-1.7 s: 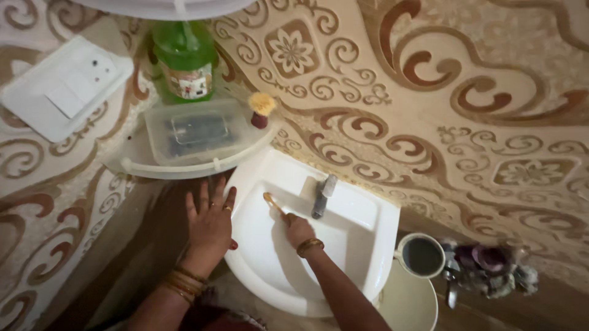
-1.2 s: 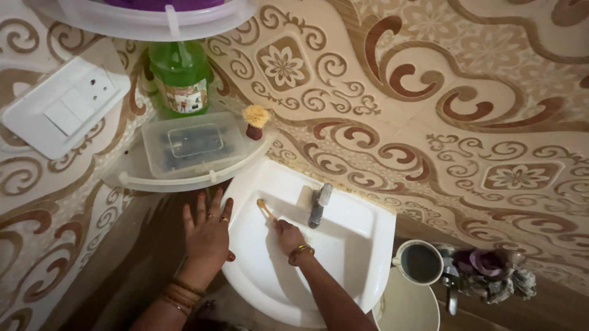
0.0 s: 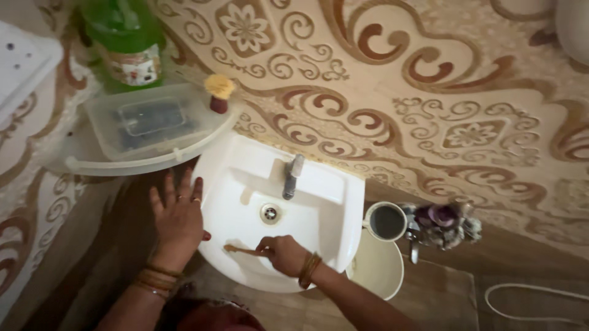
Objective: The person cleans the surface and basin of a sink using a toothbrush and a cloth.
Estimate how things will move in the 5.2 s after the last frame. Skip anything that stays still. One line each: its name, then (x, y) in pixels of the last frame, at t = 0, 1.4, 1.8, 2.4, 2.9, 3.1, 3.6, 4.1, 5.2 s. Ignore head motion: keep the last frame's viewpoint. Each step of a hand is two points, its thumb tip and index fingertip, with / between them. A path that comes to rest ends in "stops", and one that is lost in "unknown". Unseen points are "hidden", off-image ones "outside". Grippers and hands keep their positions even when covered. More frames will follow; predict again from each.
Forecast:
wooden toothbrush: (247, 251) (314, 245) (265, 265) (284, 257) (289, 264) (338, 230) (334, 222) (326, 217) (305, 226)
right hand: (267, 252)/(262, 248) (325, 250)/(318, 245) (286, 271)/(280, 269) (299, 256)/(293, 254) (304, 266)/(299, 264) (343, 240)/(342, 239) (339, 231)/(340, 233) (328, 228)/(329, 227) (310, 233)/(307, 227)

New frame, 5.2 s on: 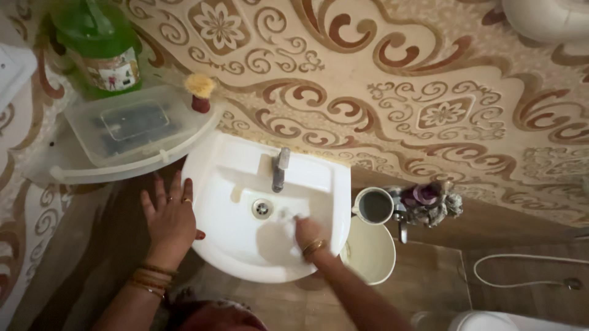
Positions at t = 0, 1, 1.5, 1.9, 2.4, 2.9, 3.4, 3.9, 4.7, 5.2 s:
wooden toothbrush: (294, 218) (304, 222) (266, 241) (248, 205) (243, 219) (222, 185) (224, 194) (230, 194) (230, 128) (227, 114)
left hand: (202, 236)/(186, 180) (201, 238)/(183, 181) (198, 238)/(182, 180) (198, 238)/(182, 181) (195, 239)/(179, 183) (132, 156)/(134, 132) (142, 142)/(141, 132) (146, 147)/(169, 138) (173, 193)/(180, 179) (178, 216)/(183, 200)
right hand: (300, 224)/(296, 219) (303, 224)/(307, 231) (283, 243)/(281, 245) (270, 209)/(260, 203) (267, 228)/(260, 223) (215, 208)/(212, 205) (218, 217)/(216, 215) (224, 219)/(222, 219) (210, 144)/(207, 147) (201, 120)/(204, 127)

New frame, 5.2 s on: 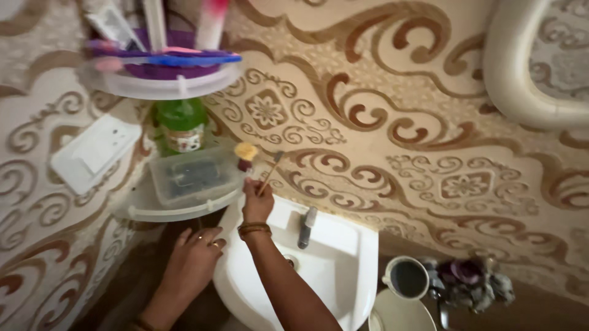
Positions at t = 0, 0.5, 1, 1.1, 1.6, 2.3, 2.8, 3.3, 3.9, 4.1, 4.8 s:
wooden toothbrush: (270, 174) (272, 233) (285, 228) (267, 219) (291, 225) (334, 239) (304, 255) (308, 258) (307, 259) (274, 246) (273, 245)
left hand: (219, 255)/(225, 242) (243, 247)/(247, 236) (246, 257)/(247, 237) (242, 254)/(241, 233) (229, 260)/(227, 236) (225, 250)/(225, 240) (227, 247)/(226, 239) (223, 247)/(223, 237) (224, 249)/(224, 239) (224, 250)/(225, 240) (228, 245)/(225, 241)
right hand: (249, 177)/(251, 183) (273, 253)/(263, 257) (281, 240)/(274, 245) (260, 232)/(254, 235) (286, 232)/(276, 237) (343, 248)/(346, 254) (318, 269)/(318, 268) (316, 262)/(321, 266) (314, 263)/(319, 268) (287, 258)/(289, 258) (290, 255)/(286, 251)

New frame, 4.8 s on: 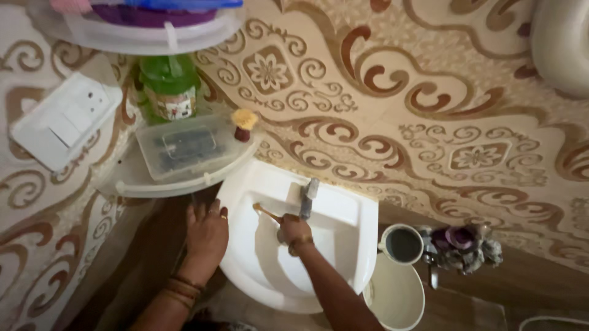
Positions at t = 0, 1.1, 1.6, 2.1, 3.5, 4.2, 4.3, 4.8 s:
wooden toothbrush: (269, 213) (288, 237) (256, 239) (257, 261) (264, 261) (286, 237) (287, 241) (313, 262)
right hand: (286, 223)/(282, 220) (301, 247)/(303, 252) (273, 248)/(274, 252) (278, 259)/(286, 266) (279, 261)/(290, 272) (301, 246)/(299, 249) (297, 244)/(303, 251) (323, 267)/(329, 272)

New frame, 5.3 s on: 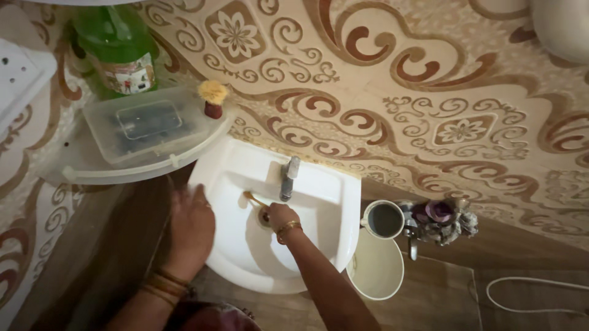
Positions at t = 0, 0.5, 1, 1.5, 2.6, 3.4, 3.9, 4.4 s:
wooden toothbrush: (259, 202) (261, 205) (272, 199) (280, 194) (331, 206) (332, 207) (334, 205) (345, 203)
left hand: (206, 209)/(202, 200) (254, 290)/(259, 271) (243, 205)/(253, 182) (243, 192)/(252, 175) (248, 189)/(255, 174) stops
right hand: (274, 213)/(276, 215) (272, 213)/(275, 218) (291, 208)/(286, 208) (299, 200)/(299, 199) (339, 206)/(336, 202) (341, 204)/(343, 204) (343, 202)/(345, 202) (357, 201)/(359, 202)

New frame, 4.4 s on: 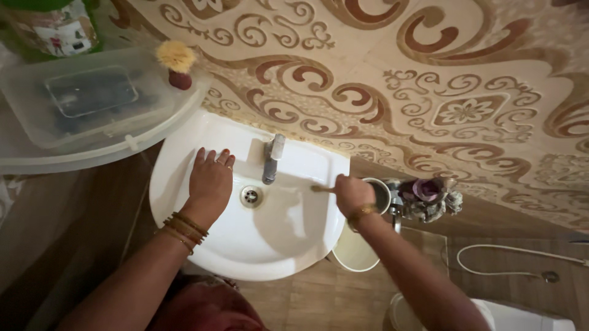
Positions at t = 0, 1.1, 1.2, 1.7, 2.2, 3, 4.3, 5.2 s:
wooden toothbrush: (328, 190) (325, 193) (295, 191) (317, 202) (304, 218) (328, 185) (280, 179) (304, 194)
right hand: (341, 189)/(343, 190) (336, 194)/(340, 197) (304, 187)/(304, 189) (341, 211)/(336, 202) (318, 223)/(317, 223) (347, 182)/(347, 181) (294, 180)/(293, 182) (318, 199)/(320, 203)

